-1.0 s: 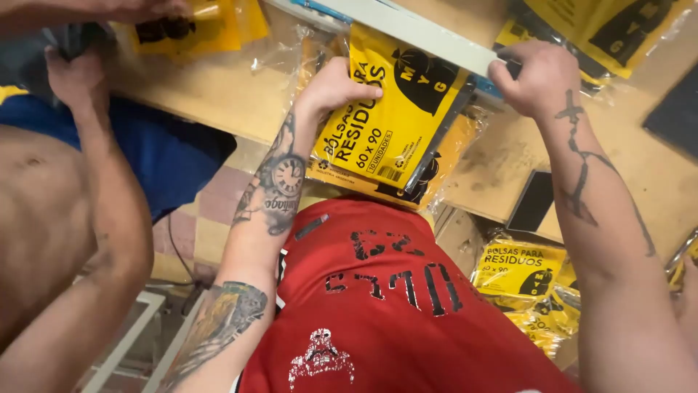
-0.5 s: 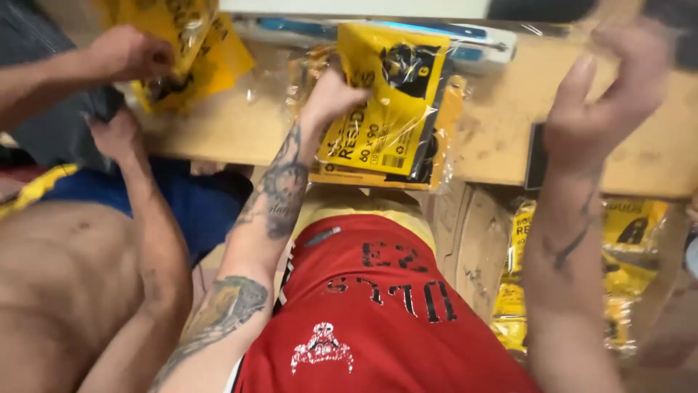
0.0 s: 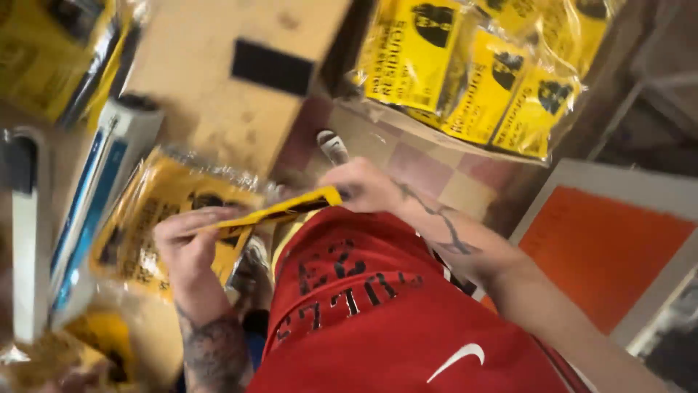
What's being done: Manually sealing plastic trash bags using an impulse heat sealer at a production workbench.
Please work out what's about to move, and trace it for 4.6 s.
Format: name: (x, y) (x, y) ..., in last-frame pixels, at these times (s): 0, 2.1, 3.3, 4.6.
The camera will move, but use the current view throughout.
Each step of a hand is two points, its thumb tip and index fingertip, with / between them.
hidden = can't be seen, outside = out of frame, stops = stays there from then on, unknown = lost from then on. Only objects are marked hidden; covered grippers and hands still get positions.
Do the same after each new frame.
white heat sealer lever with black handle: (27, 240) hidden outside outside
yellow 60x90 trash bag pack: (44, 49) (269, 92) (169, 211) (134, 235)
left hand: (228, 231)/(226, 221) (206, 154)/(205, 116) (91, 263)/(90, 257) (75, 270)/(72, 277)
right hand: (325, 209)/(315, 191) (210, 131)/(208, 133) outside (43, 169)/(39, 153)

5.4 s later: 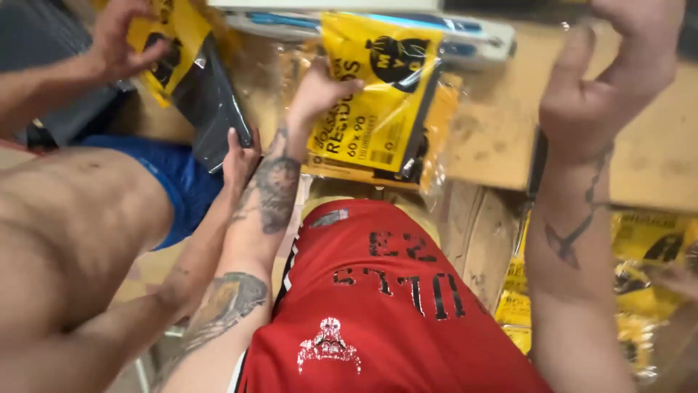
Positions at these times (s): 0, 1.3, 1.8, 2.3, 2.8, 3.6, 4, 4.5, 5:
yellow 60x90 trash bag pack: (373, 98) (610, 223) hidden hidden hidden hidden hidden hidden hidden
yellow 60x90 trash bag pack: outside outside outside outside outside (311, 169) (294, 162) (298, 161) (298, 150)
left hand: (369, 91)/(354, 69) (460, 196)/(456, 178) (317, 225)/(315, 213) (291, 233)/(291, 222) (354, 164)/(309, 122) (226, 161)/(232, 166) (216, 149)/(217, 162) (225, 140)/(228, 138) (251, 139)/(245, 132)
right hand: (571, 36)/(567, 24) (590, 264)/(598, 263) outside/(407, 10) outside (493, 22)/(513, 19) (325, 90)/(327, 96) (319, 99)/(320, 101) (311, 97)/(309, 94) (352, 40)/(343, 50)

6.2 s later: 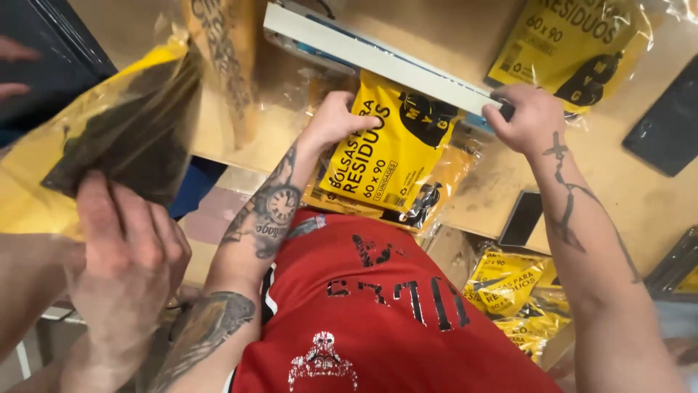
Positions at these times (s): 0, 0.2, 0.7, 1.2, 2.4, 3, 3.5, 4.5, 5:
white heat sealer lever with black handle: (390, 67) (390, 64) (428, 101) hidden hidden (464, 105) (464, 105) (393, 65) (402, 74)
yellow 60x90 trash bag pack: (390, 144) (388, 145) (387, 145) (458, 274) hidden hidden hidden hidden hidden
yellow 60x90 trash bag pack: (567, 46) (567, 46) (567, 46) (567, 46) (416, 149) (384, 143) stops
left hand: (388, 127)/(374, 115) (387, 126)/(370, 113) (386, 128)/(357, 87) (452, 257)/(453, 240) (402, 160)/(380, 140) (355, 102)/(356, 116) (372, 129)/(353, 100) (381, 126)/(377, 113) (383, 125)/(357, 107)
right hand: (481, 105)/(490, 94) (479, 104)/(489, 94) (513, 119)/(545, 112) (477, 306)/(482, 296) (462, 177)/(471, 165) (458, 134)/(451, 134) (609, 137)/(605, 116) (496, 107)/(503, 122) (493, 108)/(513, 121)

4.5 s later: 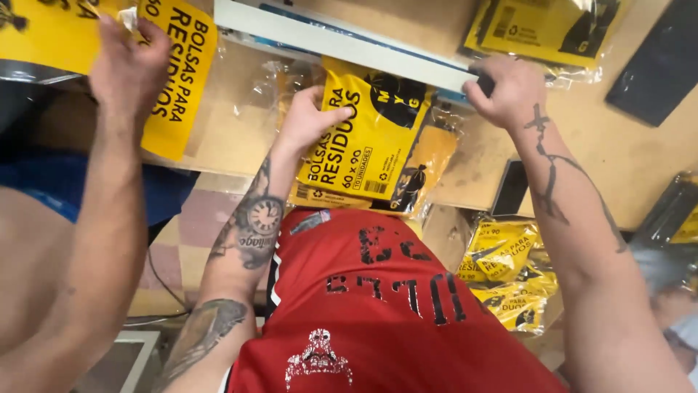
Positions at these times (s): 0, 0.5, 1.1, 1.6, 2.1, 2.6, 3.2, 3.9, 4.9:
white heat sealer lever with black handle: (354, 47) (364, 56) (426, 96) (426, 96) (426, 96) (426, 96) (426, 96) (426, 96) (362, 52)
yellow 60x90 trash bag pack: (365, 133) (364, 130) (420, 220) (574, 392) hidden hidden hidden hidden hidden
yellow 60x90 trash bag pack: (545, 20) (545, 20) (545, 20) (545, 20) (545, 20) (543, 37) outside (385, 175) (349, 134)
left hand: (351, 113)/(346, 100) (353, 112)/(325, 96) (390, 222)/(396, 191) (531, 274)/(534, 258) (419, 248)/(416, 232) (336, 238)/(330, 224) (359, 206)/(354, 185) (329, 93)/(335, 114) (349, 105)/(323, 89)
right hand: (468, 77)/(477, 91) (464, 80)/(487, 90) (444, 257)/(452, 239) outside (458, 235)/(456, 235) (540, 29)/(528, 45) (677, 124)/outside (443, 128)/(429, 131) (471, 77)/(472, 64)

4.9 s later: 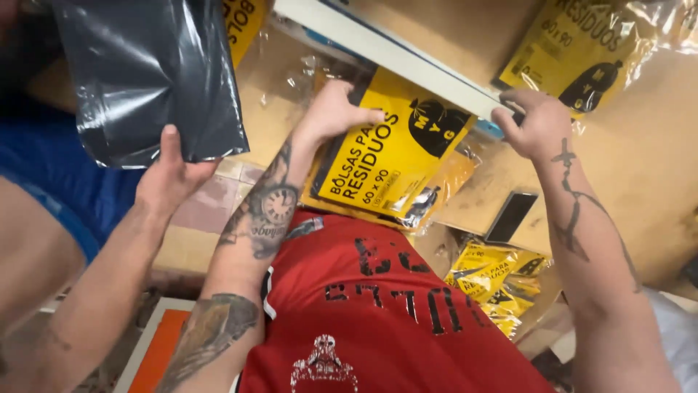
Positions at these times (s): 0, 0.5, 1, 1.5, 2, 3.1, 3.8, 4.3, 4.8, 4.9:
white heat sealer lever with black handle: (401, 61) (397, 52) (511, 110) (483, 96) (458, 83) stops
yellow 60x90 trash bag pack: (395, 147) (385, 138) (418, 172) (501, 326) (562, 337) hidden hidden hidden hidden hidden
yellow 60x90 trash bag pack: (573, 52) (573, 52) (573, 52) (573, 52) (573, 52) (585, 66) (659, 129) (525, 272) (409, 151) (401, 158)
left hand: (383, 113)/(356, 90) (377, 113)/(365, 105) (390, 122)/(384, 103) (486, 299)/(494, 295) (479, 308)/(480, 301) (331, 212)/(328, 195) (349, 229)/(344, 210) (472, 245)/(480, 186) (258, 119)/(266, 87) (317, 88)/(322, 55)
right hand: (498, 107)/(498, 94) (497, 105)/(497, 96) (600, 182)/(617, 172) (469, 312)/(473, 296) (545, 327)/(555, 326) (584, 107)/(564, 106) (665, 132)/(696, 144) (523, 280)/(553, 272) (483, 137)/(473, 136) (471, 133)/(458, 138)

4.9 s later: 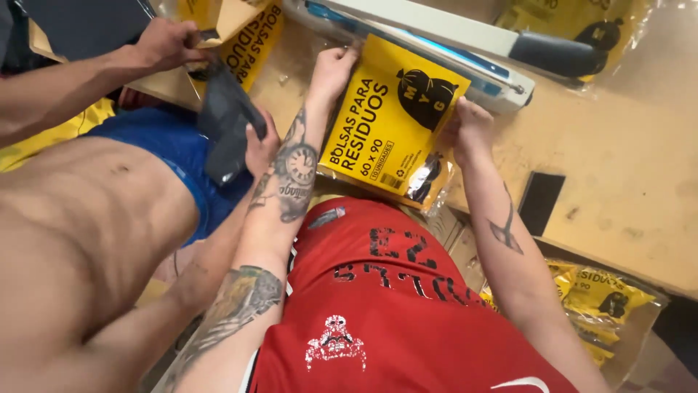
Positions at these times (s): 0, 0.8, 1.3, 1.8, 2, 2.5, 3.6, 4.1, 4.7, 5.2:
white heat sealer lever with black handle: (453, 26) (413, 35) (553, 128) (689, 219) (506, 76) (471, 12) stops
yellow 60x90 trash bag pack: (393, 120) (366, 75) (606, 232) (602, 226) (471, 144) (535, 208) hidden hidden hidden hidden
yellow 60x90 trash bag pack: (567, 27) (567, 27) (567, 27) (567, 27) (567, 27) (567, 27) hidden (621, 34) (622, 133) (608, 131)
yellow 60x90 trash bag pack: hidden hidden hidden hidden hidden hidden (280, 120) (280, 120) (400, 82) (400, 104)
left hand: (312, 54)/(321, 38) (374, 51)/(359, 53) (390, 106)/(411, 116) (427, 44)/(413, 57) (453, 79)/(431, 79) (424, 185)/(434, 153) (408, 235)/(407, 220) (359, 206)/(359, 198) (383, 40)/(372, 37) (383, 95)/(383, 83)
right hand: (458, 92)/(448, 101) (493, 58)/(497, 67) unknown

